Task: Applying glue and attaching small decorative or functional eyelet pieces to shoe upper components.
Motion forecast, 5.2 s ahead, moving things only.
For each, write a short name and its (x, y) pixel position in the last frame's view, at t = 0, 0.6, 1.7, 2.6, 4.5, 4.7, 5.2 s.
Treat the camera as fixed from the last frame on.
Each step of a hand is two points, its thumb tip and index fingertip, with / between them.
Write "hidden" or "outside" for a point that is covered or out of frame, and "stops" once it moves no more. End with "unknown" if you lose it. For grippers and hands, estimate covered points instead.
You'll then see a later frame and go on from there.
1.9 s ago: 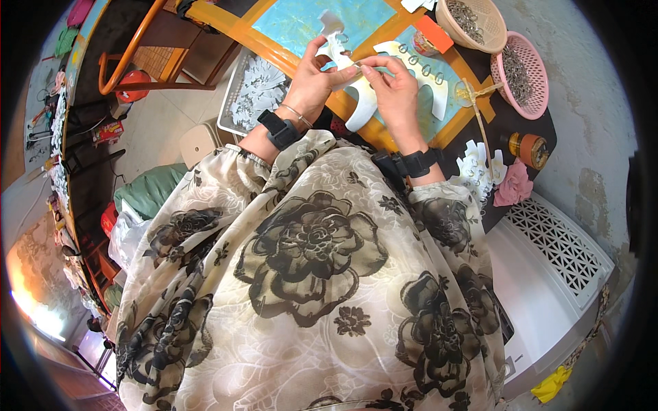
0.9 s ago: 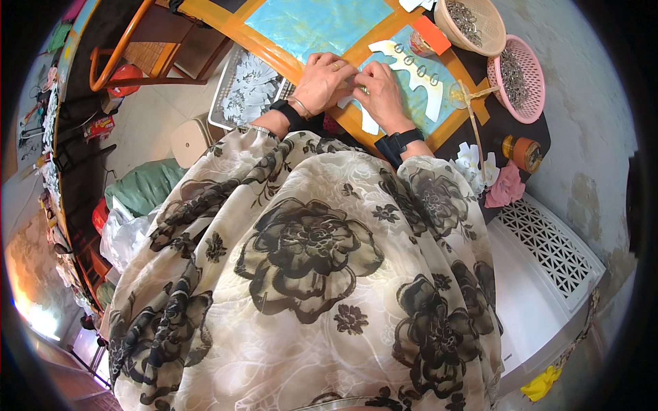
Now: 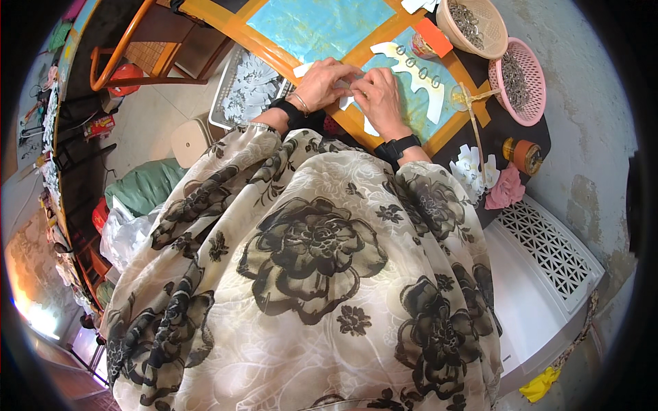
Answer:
white notched shoe upper piece with metal rings: (347, 95) (347, 100) (348, 101) (350, 103) (349, 108) (349, 107) (352, 99)
left hand: (348, 94)/(360, 73) (348, 95)/(350, 90) (349, 95)/(353, 89) (337, 105)/(354, 98) (338, 108)/(360, 95) (337, 107)/(358, 96) (348, 87)/(361, 74)

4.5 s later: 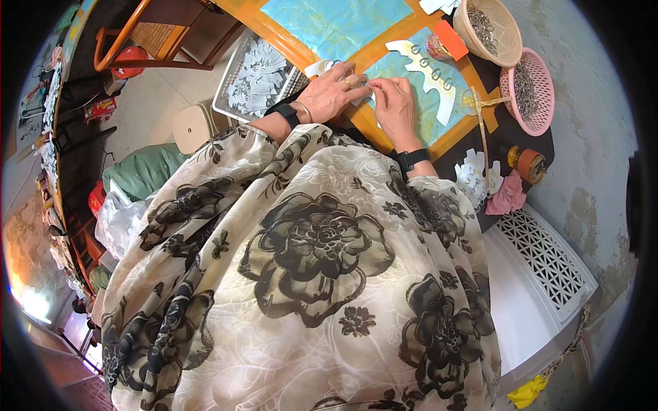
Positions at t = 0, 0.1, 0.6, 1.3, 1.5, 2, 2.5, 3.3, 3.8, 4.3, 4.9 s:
left hand: (347, 99)/(371, 87) (347, 97)/(369, 87) (359, 78)/(373, 66) (358, 81)/(368, 64) (358, 80)/(365, 68) (359, 84)/(359, 79) (353, 87)/(353, 82) (352, 79)/(349, 75) (350, 84)/(347, 78) (350, 81)/(347, 74) (356, 79)/(349, 74)
right hand: (377, 88)/(375, 84) (375, 89)/(373, 85) (378, 86)/(379, 79) (364, 82)/(365, 83) (363, 82)/(365, 80) (368, 89)/(369, 86) (372, 100)/(363, 87) (375, 103)/(361, 88) (373, 104)/(360, 84) (373, 106)/(359, 83) (361, 106)/(362, 82)

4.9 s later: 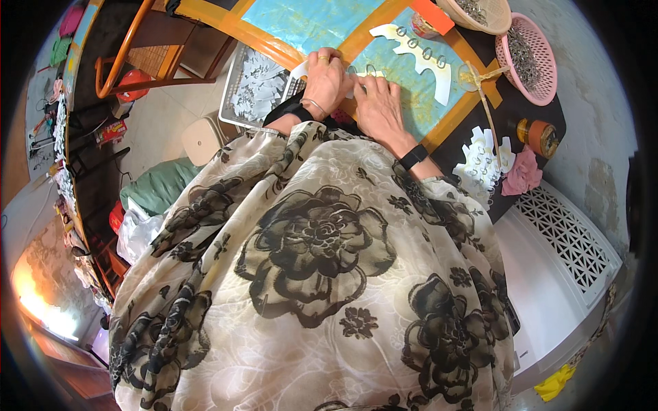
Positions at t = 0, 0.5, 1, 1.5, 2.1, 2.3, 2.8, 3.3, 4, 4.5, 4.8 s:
left hand: (349, 76)/(341, 72) (347, 73)/(340, 69) (336, 85)/(346, 79) (333, 97)/(350, 87) (336, 108)/(350, 90) (338, 111)/(353, 91) (336, 110)/(352, 92) (333, 112)/(348, 93) (344, 89)/(346, 73) (344, 84)/(347, 70) (341, 90)/(346, 79)
right hand: (358, 101)/(355, 78) (362, 103)/(355, 80) (364, 103)/(358, 84) (364, 104)/(357, 84) (365, 107)/(360, 87) (363, 108)/(358, 87) (364, 106)/(359, 87) (363, 108)/(357, 88) (361, 100)/(356, 89) (360, 83)/(364, 67) (355, 93)/(360, 90)

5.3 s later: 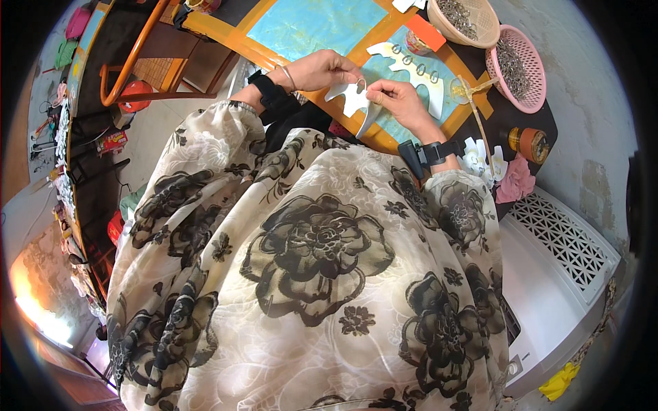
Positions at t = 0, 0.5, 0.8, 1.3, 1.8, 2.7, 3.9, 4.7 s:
white notched shoe upper piece with metal rings: (355, 99) (355, 95) (363, 87) (354, 81) (350, 76) (347, 81) (357, 99) (359, 94)
left hand: (353, 82)/(361, 83) (352, 76)/(372, 63) (349, 56)/(342, 37) (360, 88)/(362, 91) (359, 87)/(361, 85) (359, 92)/(354, 83) (365, 109)/(373, 101) (368, 105)/(367, 104)
right hand: (366, 97)/(366, 99) (384, 73)/(360, 83) (373, 77)/(363, 79) (364, 70)/(357, 72) (372, 70)/(358, 70) (362, 90)/(365, 90) (374, 110)/(378, 111) (380, 105)/(380, 101)

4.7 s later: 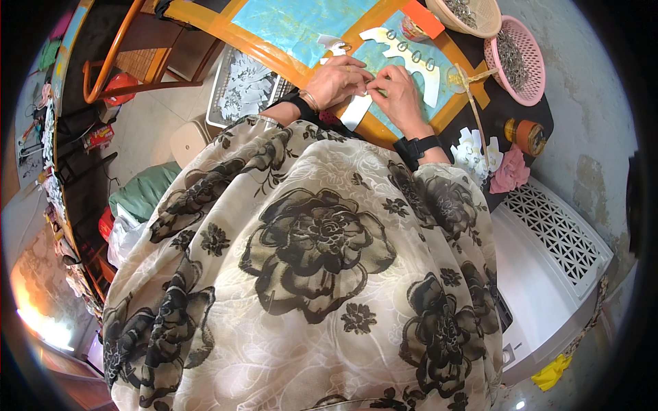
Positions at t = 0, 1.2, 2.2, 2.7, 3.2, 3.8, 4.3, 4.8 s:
left hand: (361, 91)/(360, 89) (363, 94)/(365, 89) (362, 92)/(365, 88) (351, 102)/(364, 93) (349, 105)/(367, 94) stops

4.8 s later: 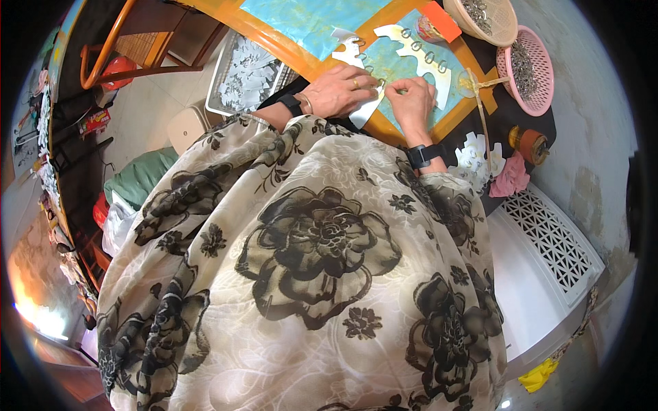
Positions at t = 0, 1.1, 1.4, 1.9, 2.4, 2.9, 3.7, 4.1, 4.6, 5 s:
left hand: (356, 103)/(377, 94) (353, 108)/(375, 97) (356, 103)/(376, 94) (359, 100)/(375, 93) (361, 101)/(379, 92) (356, 102)/(381, 93) (367, 81)/(374, 78) (365, 83)/(370, 77) (368, 80)/(368, 78) (367, 73)/(369, 66)
right hand: (386, 89)/(390, 91) (382, 96)/(385, 97) (383, 94)/(386, 96) (384, 94)/(392, 93) (385, 94)/(393, 93) (388, 95)/(385, 91) (384, 111)/(370, 95) stops

